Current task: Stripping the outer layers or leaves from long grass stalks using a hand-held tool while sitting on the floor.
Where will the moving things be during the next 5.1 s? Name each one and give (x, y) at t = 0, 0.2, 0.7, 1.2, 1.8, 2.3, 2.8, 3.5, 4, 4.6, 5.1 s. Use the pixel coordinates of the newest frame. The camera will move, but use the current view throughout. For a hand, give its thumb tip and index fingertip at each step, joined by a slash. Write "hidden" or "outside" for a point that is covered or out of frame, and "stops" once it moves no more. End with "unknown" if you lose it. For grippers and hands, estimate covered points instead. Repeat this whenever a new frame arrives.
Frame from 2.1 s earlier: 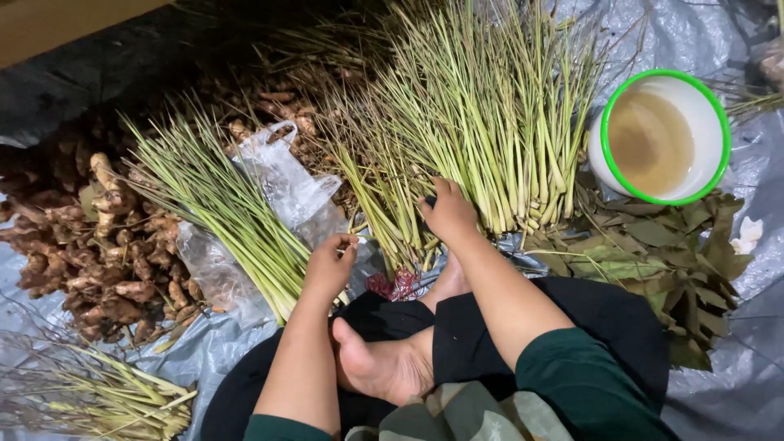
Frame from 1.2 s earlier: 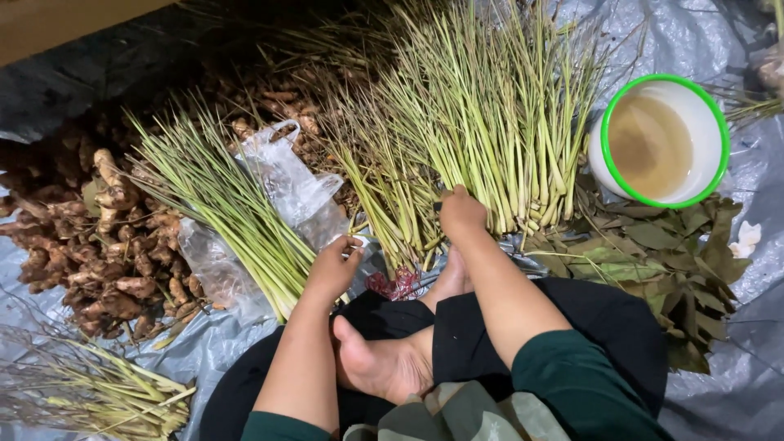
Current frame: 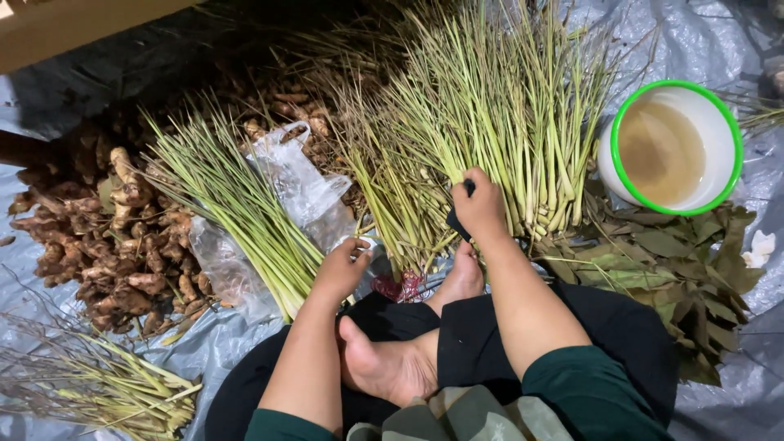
black cloth: (459, 214) (464, 208) (447, 208) (537, 241) (466, 233) (525, 266) (443, 296) (446, 272) (456, 280) (453, 282) (446, 275)
long lemongrass stalk: hidden hidden hidden hidden hidden (473, 188) (390, 172) (358, 162) (456, 194) (451, 199) (434, 199)
left hand: (369, 257)/(366, 250) (368, 257)/(366, 250) (369, 256)/(366, 249) (370, 256)/(368, 250) (366, 257)/(365, 250) (369, 252)/(367, 260) (422, 288)/(417, 277) (406, 279)/(401, 258) (425, 296)/(423, 274) (423, 296)/(423, 275) (421, 295)/(416, 272)
right hand: (456, 185)/(460, 182) (472, 169)/(475, 166) (443, 198)/(444, 189) (529, 213)/(530, 214) (475, 229)/(478, 232) (512, 249)/(509, 250) (414, 301)/(420, 290) (431, 237)/(429, 249) (446, 242)/(444, 234) (448, 244)/(444, 253) (425, 266)/(426, 263)

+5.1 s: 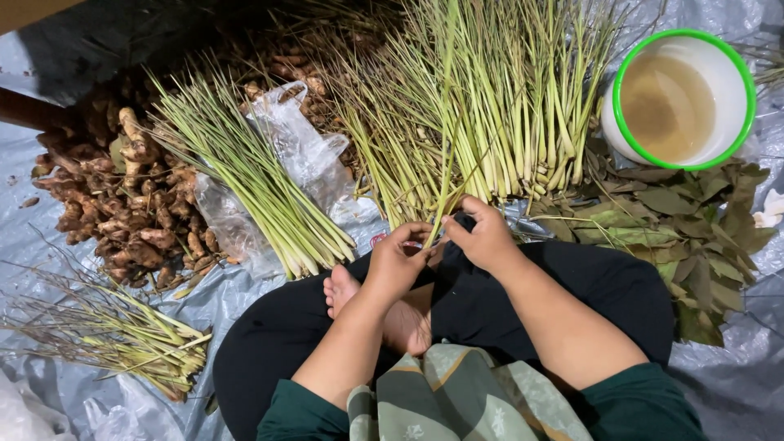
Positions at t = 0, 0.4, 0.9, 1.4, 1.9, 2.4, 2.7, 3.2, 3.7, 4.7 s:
black cloth: (461, 230) (448, 233) (447, 230) (442, 237) (448, 235) (449, 242) (479, 212) (454, 210) (427, 221) (441, 217)
long lemongrass stalk: (448, 153) (394, 129) (287, 170) (305, 149) (291, 157) (269, 187) (261, 193) (289, 133) (447, 127) (495, 152)
peeled lemongrass sheath: (468, 181) hidden hidden hidden (439, 174) (474, 182) (556, 163) hidden hidden hidden
left hand: (435, 253)/(431, 230) (428, 243)/(423, 221) (422, 230)/(416, 230) (419, 229)/(417, 227) (397, 218)/(397, 214) (412, 224)/(403, 216) (383, 216)/(366, 197) (396, 216)/(401, 195) (423, 235)/(421, 225) (436, 248)/(413, 248)
right hand: (439, 222)/(440, 219) (434, 226)/(445, 228) (432, 229)/(442, 226) (430, 240)/(442, 237) (433, 235)/(430, 224) (435, 219)/(433, 214) (504, 179)/(499, 179) (448, 206)/(452, 179) (453, 209)/(439, 191) (453, 203)/(453, 205)

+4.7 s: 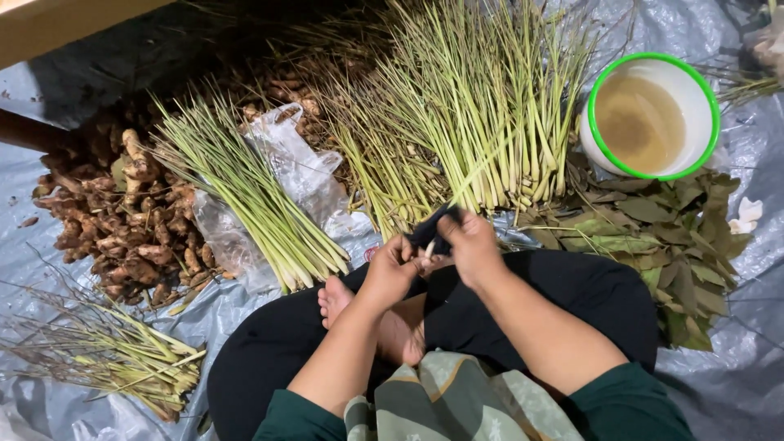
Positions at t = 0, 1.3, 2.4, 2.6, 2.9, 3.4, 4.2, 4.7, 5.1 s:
black cloth: (434, 229) (439, 235) (449, 226) (465, 216) (449, 230) (541, 175) (494, 202) (417, 239) (413, 246)
long lemongrass stalk: (483, 165) (471, 167) (460, 205) (475, 204) (456, 220) (507, 216) (393, 195) (410, 194) (418, 210)
left hand: (429, 259)/(406, 259) (437, 280)/(432, 264) (441, 285)/(434, 275) (446, 294)/(443, 282) (441, 284)/(439, 277) (436, 316)/(437, 306) (407, 253)/(402, 246) (411, 253)/(409, 249) (416, 268)/(417, 263)
right hand: (445, 215)/(445, 217) (436, 224)/(441, 226) (455, 213)/(459, 211) (469, 204)/(472, 203) (451, 215)/(454, 213) (559, 156)/(551, 159) (517, 170)/(507, 180) (455, 205)/(411, 204) (407, 248)/(407, 233)

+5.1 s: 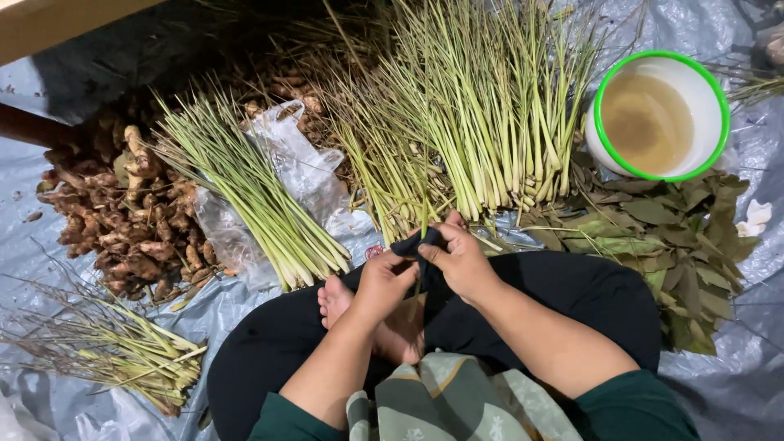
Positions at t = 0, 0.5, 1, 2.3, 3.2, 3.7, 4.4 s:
black cloth: (419, 247) (447, 228) (490, 203) (417, 243) (478, 199) (522, 172) (597, 151)
long lemongrass stalk: (425, 211) (459, 206) (486, 215) (433, 201) (484, 209) (498, 216) (469, 224)
left hand: (421, 268)/(422, 264) (432, 286)/(429, 282) (441, 301)/(440, 296) (415, 270)/(414, 263) (432, 303)/(428, 291) (417, 312)/(415, 301) (364, 309)/(360, 297)
right hand: (413, 249)/(414, 233) (448, 210)/(452, 210) (500, 180)/(499, 184) (418, 235)/(419, 232) (488, 180)/(488, 186) (543, 152)/(540, 159) (643, 140)/(620, 142)

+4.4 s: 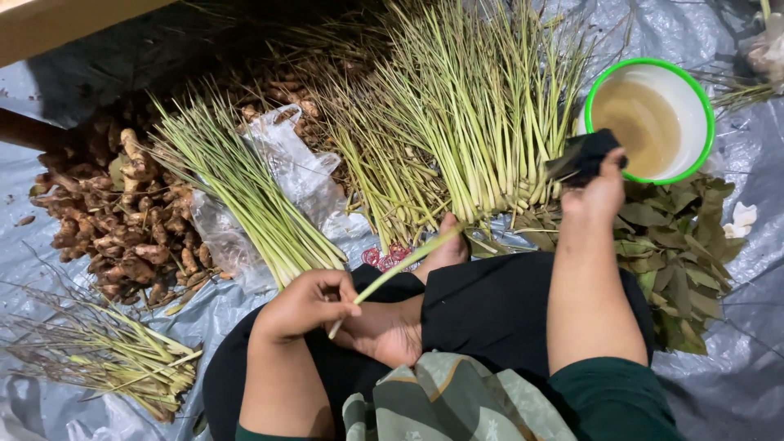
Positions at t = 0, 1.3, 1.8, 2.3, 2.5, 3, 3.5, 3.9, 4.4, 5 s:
black cloth: (586, 157) (443, 218) (410, 266) (391, 280) (388, 283) (402, 267) (404, 269) (406, 270) (404, 263) (393, 205)
long lemongrass stalk: (459, 229) (452, 211) (355, 184) (262, 204) (248, 207) (174, 229) (238, 211) hidden hidden hidden
left hand: (356, 314)/(351, 303) (419, 302)/(422, 295) (365, 249)/(367, 229) (324, 230)/(324, 232) (304, 228)/(305, 230) (210, 234)/(211, 238) (283, 223)/(272, 222) (282, 229)/(264, 225) (324, 221)/(313, 213) (341, 222)/(333, 214)
right hand: (629, 146)/(607, 148) (455, 199)/(452, 206) (400, 253)/(407, 258) (385, 277)/(383, 278) (385, 279)/(383, 280) (393, 258)/(396, 261) (397, 258)/(394, 261) (401, 257)/(400, 262) (397, 269)/(401, 264) (390, 211)/(384, 189)

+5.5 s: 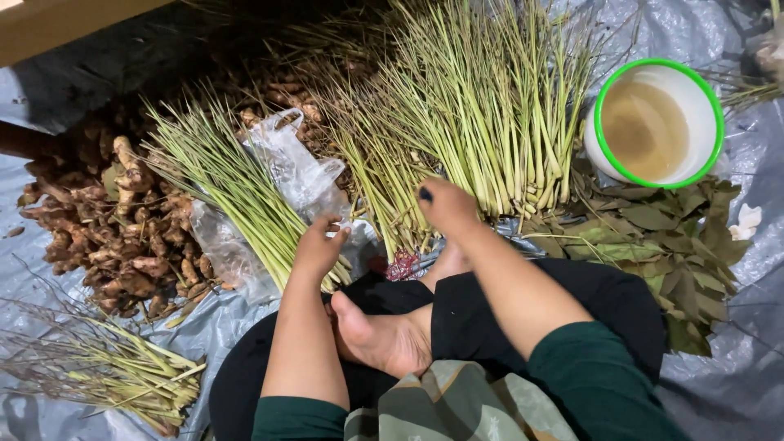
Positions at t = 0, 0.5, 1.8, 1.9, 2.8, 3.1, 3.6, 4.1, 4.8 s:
black cloth: (425, 195) (508, 189) (529, 262) (513, 262) (458, 250) (433, 260) (427, 272) (474, 231) (478, 224)
long lemongrass stalk: hidden hidden (521, 175) (505, 172) (391, 176) (418, 185) (444, 188) (492, 202) (500, 201)
left hand: (348, 231)/(339, 222) (351, 231)/(347, 233) (367, 240)/(364, 241) (389, 247)/(390, 243) (396, 269)/(398, 262) (420, 276)/(421, 266) (428, 291)/(431, 286) (440, 301)/(444, 295) (438, 298)/(440, 294)
right hand: (421, 203)/(423, 196) (502, 186)/(500, 183) (503, 245)/(511, 236) (486, 252)/(495, 238) (485, 213)/(453, 218) (482, 230)/(426, 222) (422, 264)/(425, 263) (478, 215)/(479, 215) (484, 211)/(485, 209)

